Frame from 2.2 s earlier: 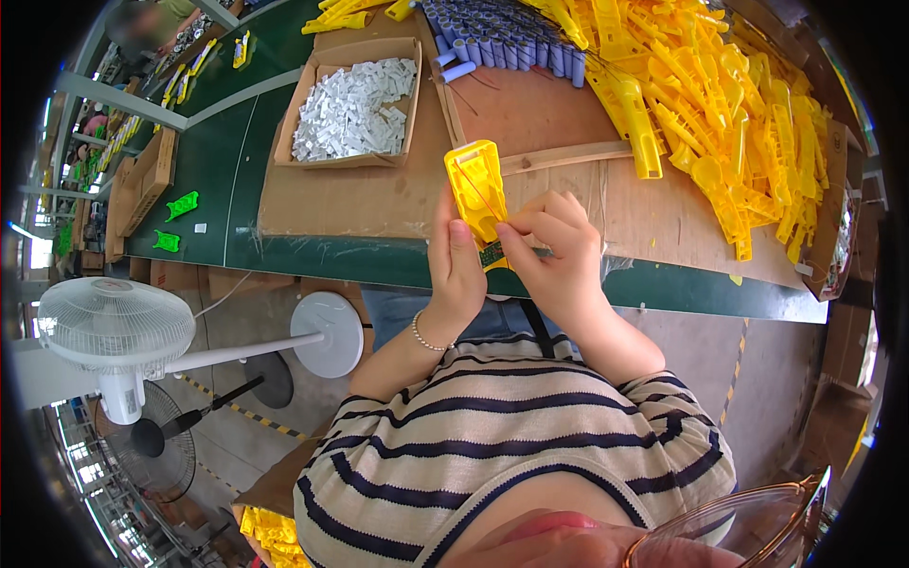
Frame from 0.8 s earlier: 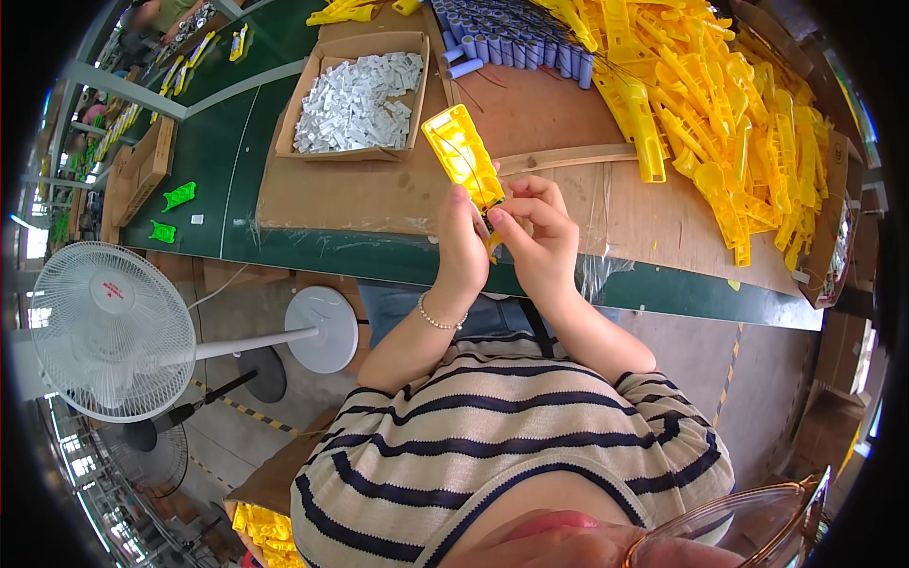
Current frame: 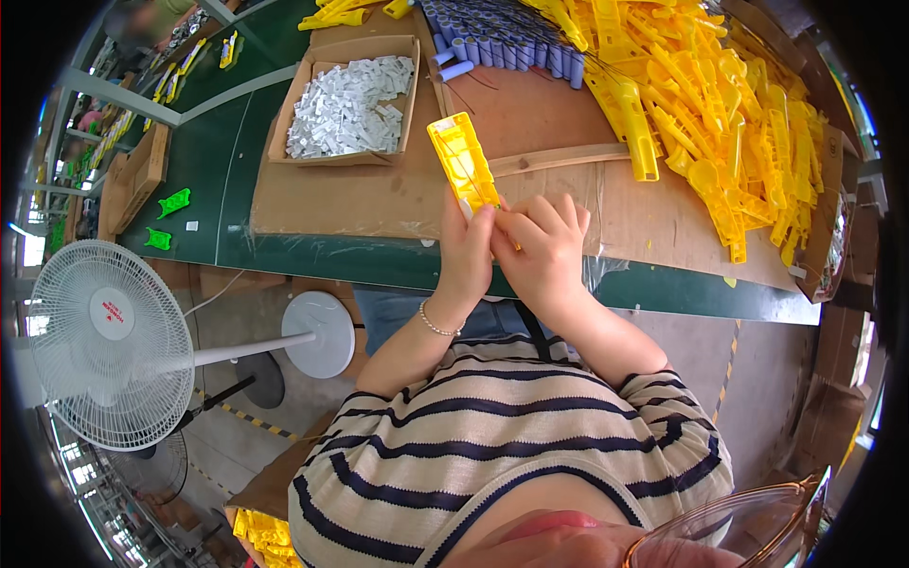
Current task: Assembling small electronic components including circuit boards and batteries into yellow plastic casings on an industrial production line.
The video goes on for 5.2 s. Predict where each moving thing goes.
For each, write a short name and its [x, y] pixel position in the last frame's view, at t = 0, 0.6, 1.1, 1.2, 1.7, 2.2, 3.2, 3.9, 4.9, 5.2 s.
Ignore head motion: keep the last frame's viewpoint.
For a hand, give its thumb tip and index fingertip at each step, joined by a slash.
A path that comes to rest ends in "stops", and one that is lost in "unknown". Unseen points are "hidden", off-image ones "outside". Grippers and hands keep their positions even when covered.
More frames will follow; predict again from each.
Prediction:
yellow plastic casing with circuit board: [467, 173] [453, 202] [461, 211] [461, 213] [505, 201] [494, 206] [488, 228] [484, 220] [355, 252] [361, 231]
blue battery with wires: hidden hidden hidden [581, 58] [532, 231] [509, 215] [489, 209] [485, 210] [348, 242] [354, 219]
left hand: [474, 200]/[485, 177] [455, 219]/[473, 185] [461, 235]/[485, 192] [462, 237]/[486, 193] [504, 250]/[502, 212] [503, 255]/[504, 215] [486, 231]/[508, 229] [488, 233]/[506, 229] [355, 255]/[366, 240] [359, 234]/[372, 219]
right hand: [501, 225]/[505, 224] [591, 77]/[599, 75] [568, 67]/[586, 71] [576, 67]/[595, 72] [533, 234]/[541, 222] [503, 211]/[519, 213] [476, 200]/[481, 209] [476, 206]/[473, 205] [415, 70]/[418, 67] [409, 86]/[413, 84]

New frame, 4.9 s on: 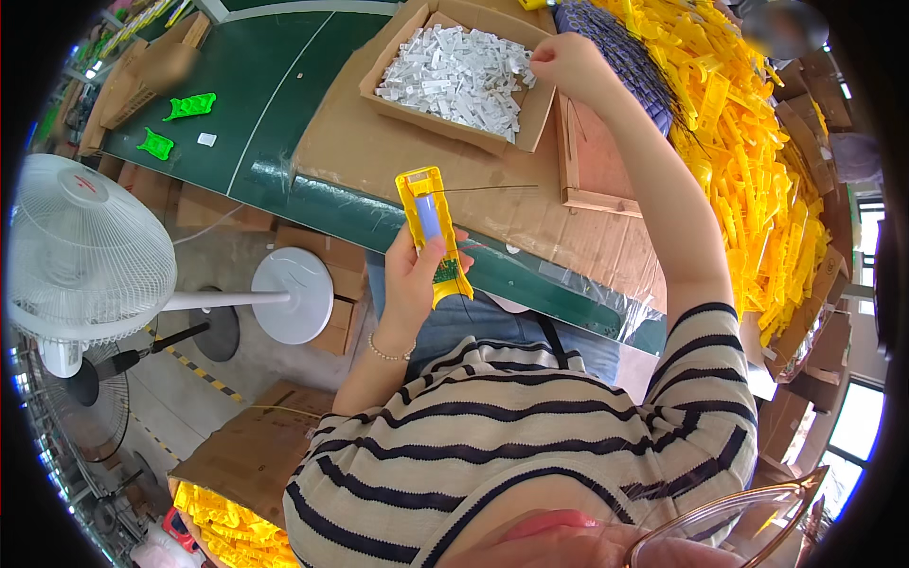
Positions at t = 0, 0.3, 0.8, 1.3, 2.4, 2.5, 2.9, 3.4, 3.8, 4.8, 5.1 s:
yellow plastic casing with circuit board: [433, 231] [452, 211] [453, 231] [441, 229] [431, 222] [432, 222] [426, 225] [428, 224] [484, 220] [562, 240] [565, 257]
blue battery with wires: [428, 217] [447, 195] [447, 210] [433, 208] [427, 208] [429, 207] [422, 209] [424, 206] [483, 203] [567, 241] [570, 249]
small white plastic piece: [530, 55] [548, 78] hidden hidden hidden hidden hidden hidden hidden hidden hidden
small white plastic piece: hidden hidden hidden hidden hidden hidden [517, 44] [527, 30] [587, 142] [596, 225] hidden
left hand: [436, 235]/[446, 221] [454, 215]/[466, 202] [462, 227]/[469, 221] [449, 229]/[454, 220] [436, 227]/[440, 213] [437, 225]/[441, 211] [430, 222]/[437, 215] [432, 221]/[439, 213] [494, 227]/[497, 215] [583, 275]/[563, 255] [583, 285]/[575, 265]
right hand: [545, 69]/[544, 67] [557, 87]/[555, 86] unknown

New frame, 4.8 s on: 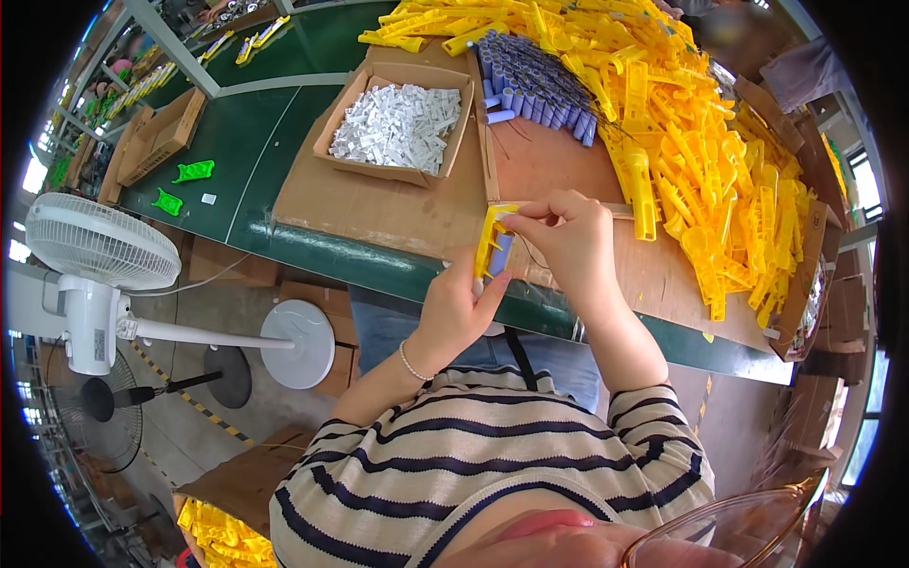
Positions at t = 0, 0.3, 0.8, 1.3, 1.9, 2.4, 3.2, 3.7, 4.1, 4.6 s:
yellow plastic casing with circuit board: [491, 251] [497, 266] [462, 185] [354, 39] [322, 48] [315, 38] stops
blue battery with wires: [500, 253] [505, 259] [478, 207] [356, 46] [319, 51] [314, 38] stops
yellow plastic casing with circuit board: hidden hidden hidden hidden [670, 26] [656, 8] [515, 145] [482, 184] [536, 194] [571, 248]
white plug part on wires: hidden hidden hidden hidden hidden [581, 30] [613, 299] [596, 308] [656, 306] [599, 221]
left hand: [507, 276]/[488, 263] [508, 285]/[503, 270] [440, 214]/[475, 201] [362, 52]/[359, 48] [317, 44]/[305, 52] [481, 42]/[482, 1] [522, 198]/[550, 149] [467, 177]/[494, 160] [526, 234]/[539, 197] [559, 283]/[569, 251]
right hand: [518, 220]/[529, 213] [519, 217]/[524, 195] [500, 244]/[493, 213] [516, 196]/[529, 159] [668, 34]/[682, 24] [635, 4]/outside [590, 296]/[593, 273] [595, 315]/[599, 311] [632, 301]/[635, 284] [624, 238]/[622, 227]

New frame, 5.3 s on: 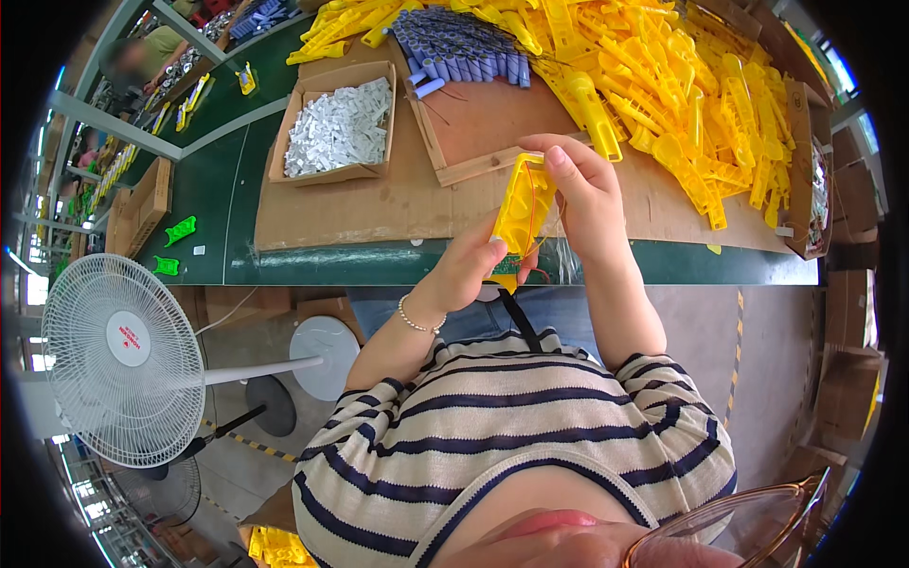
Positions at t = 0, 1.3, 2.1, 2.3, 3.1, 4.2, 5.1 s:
yellow plastic casing with circuit board: [521, 216] [458, 178] [463, 178] [460, 180] [436, 196] [478, 209] [372, 246]
blue battery with wires: hidden hidden hidden hidden [540, 112] [480, 195] [369, 236]
left hand: [506, 238]/[538, 229] [455, 204]/[466, 173] [469, 214]/[469, 181] [465, 210]/[466, 185] [440, 216]/[450, 199] [461, 220]/[484, 202] [371, 254]/[386, 239]
right hand: [549, 149]/[523, 147] [485, 220]/[488, 219] [475, 224]/[481, 230] [476, 230]/[479, 233] [537, 120]/[544, 128] [469, 203]/[455, 198] [378, 95]/[371, 93]

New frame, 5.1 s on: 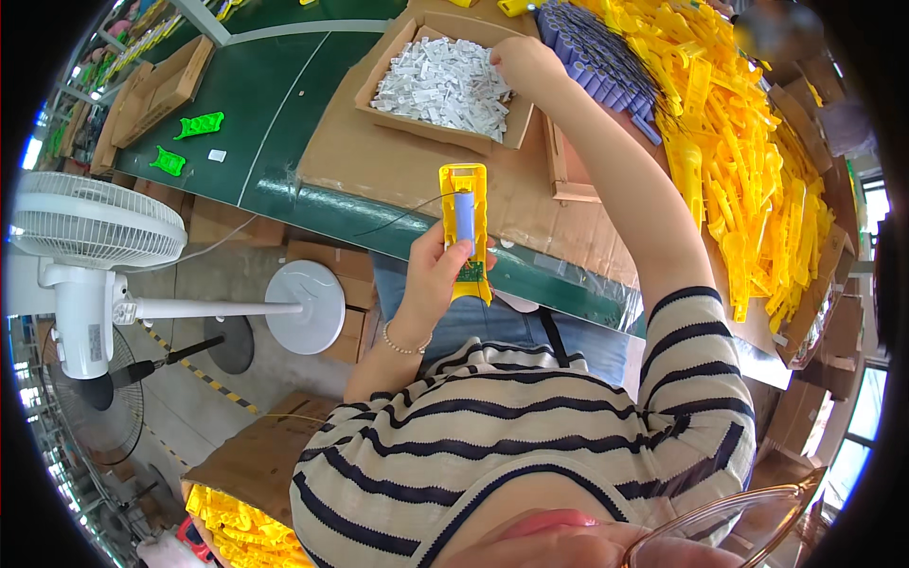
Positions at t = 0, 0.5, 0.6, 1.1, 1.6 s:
yellow plastic casing with circuit board: [464, 231] [453, 222] [457, 222] [456, 221] [524, 225]
blue battery with wires: [464, 219] [451, 209] [456, 210] [456, 209] [528, 218]
small white plastic piece: hidden hidden [490, 73] [526, 68] [632, 195]
left hand: [465, 242]/[480, 228] [453, 224]/[462, 214] [455, 225]/[467, 214] [459, 227]/[467, 214] [529, 242]/[531, 221]
right hand: [500, 66]/[492, 60] [501, 78]/[499, 67] [498, 77]/[497, 69] [523, 79]/[522, 72] [630, 212]/[637, 165]

